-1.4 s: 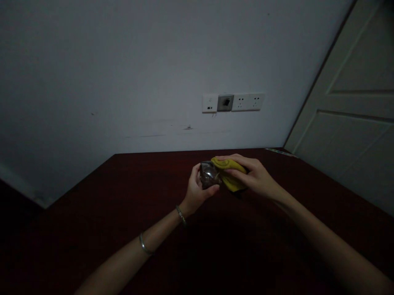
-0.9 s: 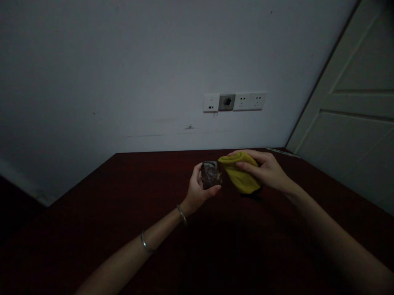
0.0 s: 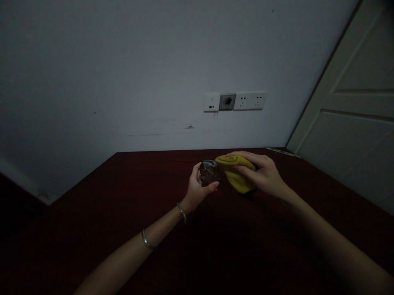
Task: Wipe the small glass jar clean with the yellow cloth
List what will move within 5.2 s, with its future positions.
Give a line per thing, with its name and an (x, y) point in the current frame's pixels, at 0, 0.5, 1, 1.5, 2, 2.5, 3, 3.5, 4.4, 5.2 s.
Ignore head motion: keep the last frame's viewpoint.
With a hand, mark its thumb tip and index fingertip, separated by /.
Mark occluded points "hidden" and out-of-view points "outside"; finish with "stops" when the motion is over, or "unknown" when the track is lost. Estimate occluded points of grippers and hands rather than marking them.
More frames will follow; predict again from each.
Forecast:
yellow cloth: (238, 173) (234, 174) (240, 167) (210, 163) (224, 162) (213, 160) (219, 160) (226, 170) (224, 173) (237, 165)
left hand: (219, 183)/(207, 165) (223, 187)/(208, 165) (220, 183)/(205, 163) (219, 183)/(206, 164) (218, 184)/(204, 163) (217, 183)/(204, 164) (218, 184)/(204, 164) (214, 180)/(203, 164) (217, 182)/(204, 162) (214, 177)/(203, 161)
right hand: (234, 167)/(225, 158) (229, 169)/(220, 161) (235, 160)/(228, 153) (212, 165)/(203, 166) (214, 157)/(206, 162) (212, 161)/(204, 166) (213, 159)/(204, 163) (213, 165)/(204, 168) (215, 172)/(203, 174) (231, 157)/(222, 152)

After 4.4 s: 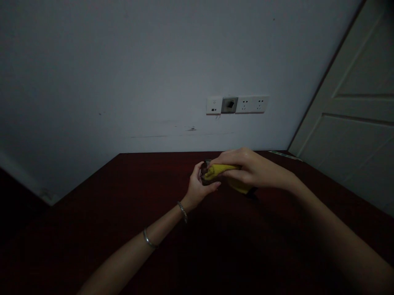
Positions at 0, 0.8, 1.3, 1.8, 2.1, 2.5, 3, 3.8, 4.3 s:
yellow cloth: (229, 175) (241, 168) (231, 166) (231, 173) (243, 170) (235, 171) (240, 169) (240, 179) (228, 170)
right hand: (219, 173)/(208, 175) (235, 159)/(226, 154) (226, 172)/(218, 159) (227, 181)/(217, 169) (235, 166)/(228, 157) (229, 177)/(220, 165) (232, 170)/(224, 159) (230, 184)/(220, 174) (225, 179)/(215, 165)

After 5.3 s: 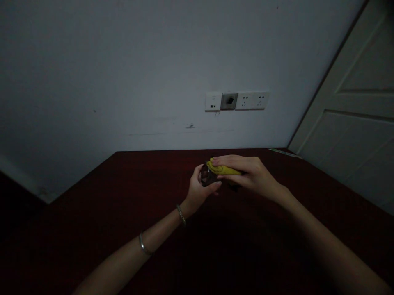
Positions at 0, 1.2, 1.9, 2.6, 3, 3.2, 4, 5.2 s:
yellow cloth: (225, 170) (228, 169) (225, 165) (228, 162) (231, 169) (232, 169) stops
left hand: (222, 183)/(209, 167) (217, 177)/(213, 167) (216, 171)/(214, 167) (223, 189)/(209, 155) (224, 189)/(210, 158) (225, 189)/(210, 158) (228, 197)/(211, 158) (221, 183)/(203, 158)
right hand: (221, 177)/(212, 164) (224, 163)/(215, 154) (213, 186)/(215, 144) (214, 180)/(219, 142) (227, 161)/(219, 143) (226, 156)/(220, 143) (223, 153)/(215, 154) (230, 171)/(217, 157)

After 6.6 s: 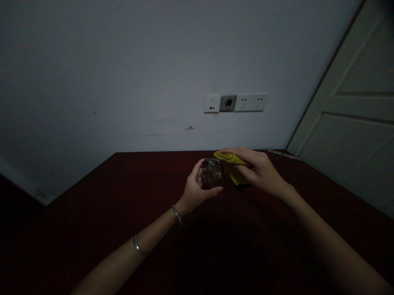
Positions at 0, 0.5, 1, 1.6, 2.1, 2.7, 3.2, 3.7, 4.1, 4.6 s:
small glass jar: (212, 174) (212, 175) (209, 174) (209, 175) (208, 174) (209, 174) (207, 168) (207, 168) (211, 170) (207, 167)
yellow cloth: (235, 166) (234, 170) (230, 165) (213, 168) (227, 165) (215, 167) (224, 158) (221, 166) (224, 158) (226, 170)
left hand: (222, 189)/(206, 159) (223, 190)/(208, 159) (221, 188)/(205, 159) (220, 190)/(207, 159) (217, 190)/(204, 162) (218, 187)/(206, 161) (216, 179)/(204, 159) (217, 175)/(207, 162) (221, 180)/(209, 162) (217, 176)/(207, 161)
right hand: (235, 164)/(219, 153) (237, 171)/(217, 161) (239, 169)/(218, 159) (218, 169)/(201, 164) (225, 163)/(209, 156) (217, 170)/(202, 164) (225, 159)/(210, 149) (221, 167)/(206, 160) (226, 159)/(211, 151) (226, 167)/(210, 159)

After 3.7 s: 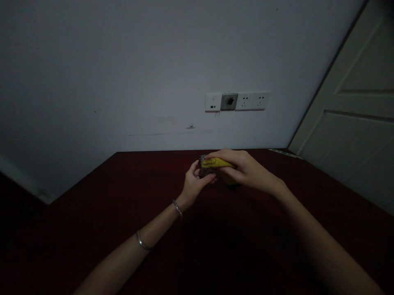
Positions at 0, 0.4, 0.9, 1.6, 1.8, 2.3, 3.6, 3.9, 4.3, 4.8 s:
yellow cloth: (220, 166) (223, 158) (225, 169) (222, 164) (224, 158) (221, 166) (222, 160) (221, 167) (226, 164) (224, 174)
left hand: (216, 175)/(207, 162) (220, 180)/(209, 162) (216, 176)/(207, 160) (219, 180)/(206, 159) (220, 183)/(207, 159) (219, 183)/(206, 159) (220, 180)/(205, 157) (216, 177)/(202, 157) (216, 177)/(202, 157) (210, 171)/(201, 156)
right hand: (220, 167)/(205, 159) (225, 158)/(211, 151) (225, 166)/(209, 158) (226, 165)/(209, 158) (228, 160)/(212, 152) (225, 167)/(208, 161) (227, 161)/(211, 153) (225, 169)/(208, 162) (228, 165)/(210, 156) (223, 172)/(206, 166)

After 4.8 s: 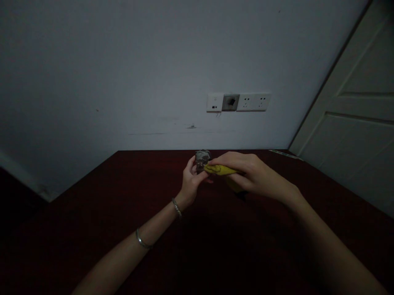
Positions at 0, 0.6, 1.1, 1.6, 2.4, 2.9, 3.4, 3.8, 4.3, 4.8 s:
small glass jar: (203, 161) (211, 168) (212, 172) (209, 167) (209, 167) (205, 163) (206, 164) (211, 165) (211, 167) (209, 168)
yellow cloth: (226, 174) (224, 164) (227, 165) (224, 173) (227, 167) (228, 162) (226, 166) (237, 155) (232, 165) (231, 169)
left hand: (211, 171)/(203, 156) (220, 179)/(205, 157) (223, 184)/(210, 161) (217, 179)/(207, 160) (218, 178)/(207, 158) (214, 171)/(207, 159) (215, 172)/(207, 159) (220, 174)/(209, 159) (220, 175)/(210, 161) (219, 178)/(206, 160)
right hand: (225, 172)/(208, 165) (228, 166)/(210, 158) (231, 168)/(212, 160) (225, 174)/(208, 171) (230, 169)/(211, 162) (234, 163)/(214, 154) (231, 168)/(211, 160) (239, 154)/(223, 141) (227, 167)/(214, 157) (224, 169)/(212, 160)

